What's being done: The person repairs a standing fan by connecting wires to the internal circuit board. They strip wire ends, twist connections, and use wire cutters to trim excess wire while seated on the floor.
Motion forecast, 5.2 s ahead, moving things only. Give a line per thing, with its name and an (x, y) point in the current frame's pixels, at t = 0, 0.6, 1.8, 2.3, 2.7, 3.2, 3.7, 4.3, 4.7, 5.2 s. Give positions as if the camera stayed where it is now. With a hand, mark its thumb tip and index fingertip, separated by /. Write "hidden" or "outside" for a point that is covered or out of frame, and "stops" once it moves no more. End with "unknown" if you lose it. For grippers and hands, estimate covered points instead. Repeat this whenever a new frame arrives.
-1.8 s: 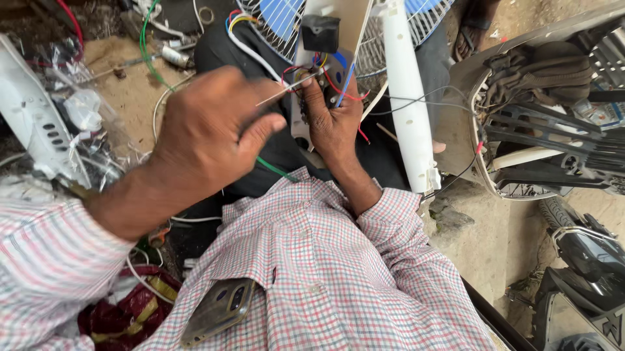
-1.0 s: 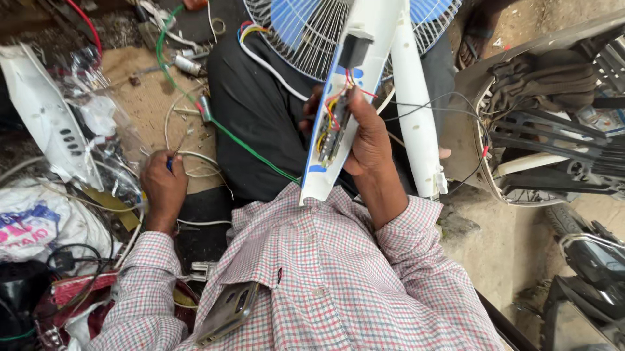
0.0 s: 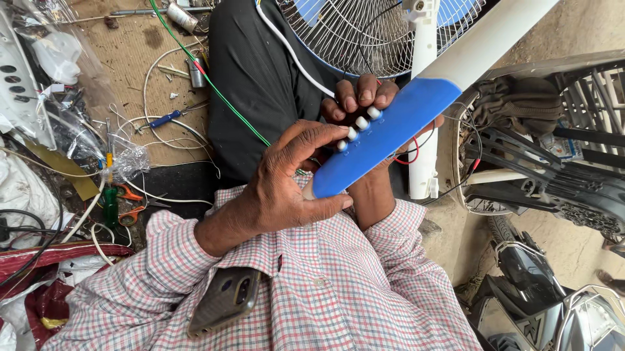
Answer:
blue and white fan switch panel: (430, 93) (439, 89) (369, 114) (463, 150) (313, 148) (306, 97) stops
cream cable with red and yellow leads: (398, 96) (398, 96) (398, 96) (366, 95) (364, 90) (362, 82) (359, 91) (362, 92) (365, 100) (365, 110)
left hand: (343, 199)/(341, 129) (351, 197)/(366, 109) (289, 127)/(291, 85) (336, 116)/(343, 99) unknown
right hand: (443, 117)/(379, 106) (444, 119)/(379, 97) (340, 143)/(321, 123) (451, 178)/(434, 173) (302, 162)/(306, 155) (301, 116)/(299, 102) (305, 125)/(325, 108) (330, 120)/(327, 123) (333, 122)/(327, 123) (355, 145)/(355, 140)

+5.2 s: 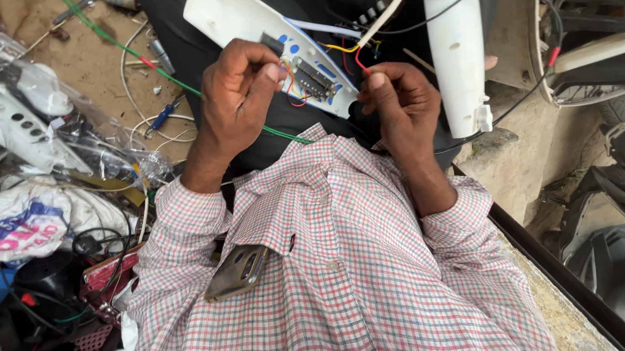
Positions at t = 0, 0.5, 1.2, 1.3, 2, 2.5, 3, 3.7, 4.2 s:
cream cable with red and yellow leads: (376, 25) (364, 30) (364, 30) (364, 30) (375, 16) (363, 24) (375, 11) stops
left hand: (274, 66)/(272, 64) (249, 45)/(253, 40) (259, 54)/(262, 29) (260, 54)/(263, 39) (263, 38)/(270, 25) (335, 64)/(329, 38) (257, 7)/(241, 10) (303, 101)/(293, 94) (292, 112)/(300, 83)
right hand: (372, 80)/(371, 72) (309, 91)/(315, 76) (279, 61)/(284, 61) (284, 55)/(289, 60) (326, 46)/(316, 39) (309, 78)/(305, 72) (306, 100)/(310, 83) (317, 103)/(319, 93) (304, 89)/(308, 79)

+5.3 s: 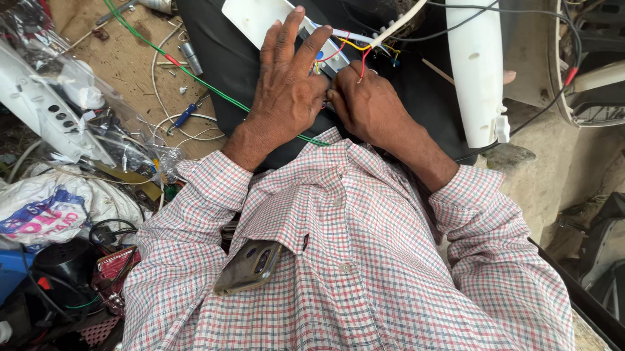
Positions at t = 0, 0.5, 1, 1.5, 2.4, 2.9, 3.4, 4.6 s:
push-button switch with white cable: hidden (398, 32) (398, 32) (398, 32) (398, 32) (398, 32) (398, 32) (423, 80)
green wire: (172, 59) (172, 59) (172, 59) (172, 59) hidden hidden hidden (152, 136)
black wire with red tape: (570, 76) (570, 76) (488, 159) (500, 196) hidden hidden hidden (109, 73)
left hand: (343, 76)/(327, 85) (314, 85)/(319, 73) (109, 143)/(95, 133) (228, 156)/(226, 150) (153, 213)/(128, 199) unknown
right hand: (327, 90)/(338, 82) (519, 79)/(544, 64) (500, 36)/(519, 31) outside/(615, 54) outside/(593, 92) (491, 130)/(485, 108) (498, 108)/(490, 101) (441, 116)/(446, 111)

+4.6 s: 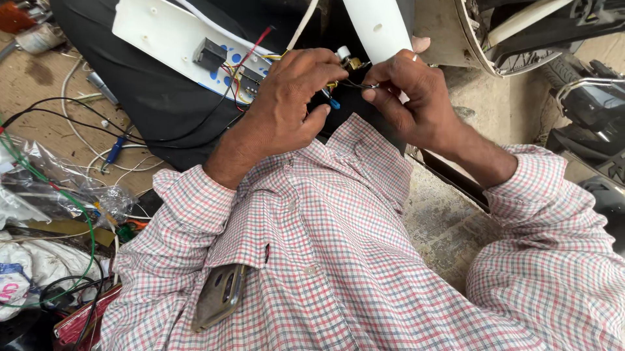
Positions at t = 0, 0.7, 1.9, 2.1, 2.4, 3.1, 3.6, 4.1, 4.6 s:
push-button switch with white cable: (342, 62) (330, 84) (326, 58) (320, 57) (319, 55) (318, 70) (306, 37) (314, 48) (315, 61)
white power cord with black lead: (395, 83) (384, 95) (375, 84) hidden hidden hidden hidden hidden hidden
left hand: (328, 108)/(344, 74) (339, 102)/(332, 84) (338, 87)/(333, 79) (337, 82)/(329, 81) (330, 75)/(319, 78) (320, 64)/(317, 63) (312, 65)/(308, 61) (297, 57)/(301, 60) (314, 72)/(318, 66)
right hand: (368, 93)/(371, 88) (354, 104)/(357, 98) (346, 87)/(346, 79) (346, 84)/(340, 76) (337, 85)/(335, 76) (333, 74)/(336, 67) (321, 73)/(316, 61) (335, 65)/(337, 60) (349, 77)/(347, 72)

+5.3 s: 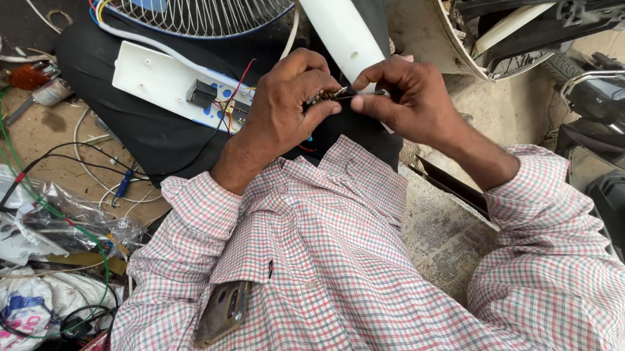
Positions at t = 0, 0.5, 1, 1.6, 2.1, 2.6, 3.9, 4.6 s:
push-button switch with white cable: (327, 95) (324, 88) (310, 81) (310, 100) (215, 158) hidden hidden hidden
white power cord with black lead: (381, 90) (381, 89) (366, 103) (340, 100) (364, 83) (352, 103) (404, 85) (414, 89)
left hand: (341, 110)/(336, 85) (334, 97)/(338, 72) (331, 91)/(329, 63) (324, 109)/(318, 101) (235, 156)/(227, 150) (25, 322)/(6, 318) (164, 168)/(154, 167) (283, 98)/(290, 86)
right hand: (361, 100)/(360, 93) (359, 100)/(363, 92) (341, 101)/(341, 94) (337, 102)/(340, 101) (355, 87)/(358, 89) (358, 102)/(358, 101) (323, 111)/(331, 106) (321, 109)/(317, 109)

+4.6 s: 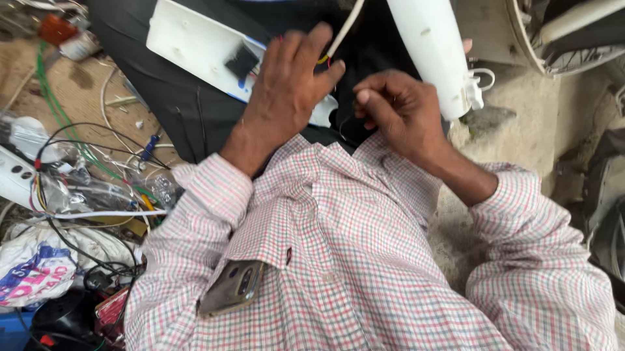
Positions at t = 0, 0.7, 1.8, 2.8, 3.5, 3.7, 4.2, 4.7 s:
white fan with blue blades: (422, 24) (422, 24) outside outside outside stops
cream cable with red and yellow leads: (345, 31) (368, 8) (340, 19) (340, 19) (340, 19) (340, 19) (340, 19) (357, 18)
white power cord with black lead: (478, 80) (490, 74) (414, 152) (404, 124) (401, 96) (402, 101) (392, 124) (383, 116)
left hand: (324, 75)/(335, 61) (387, 76)/(380, 64) (425, 185)/(437, 169) (398, 180)/(393, 177) (382, 127)/(376, 113) (401, 131)/(396, 102) (325, 75)/(340, 72) (380, 82)/(380, 60)
right hand: (364, 91)/(359, 90) (401, 70)/(394, 64) (426, 112)/(464, 39) (410, 151)/(397, 145) (458, 83)/(446, 87) (404, 136)/(404, 114) (404, 139)/(398, 125) (393, 93)/(402, 78)

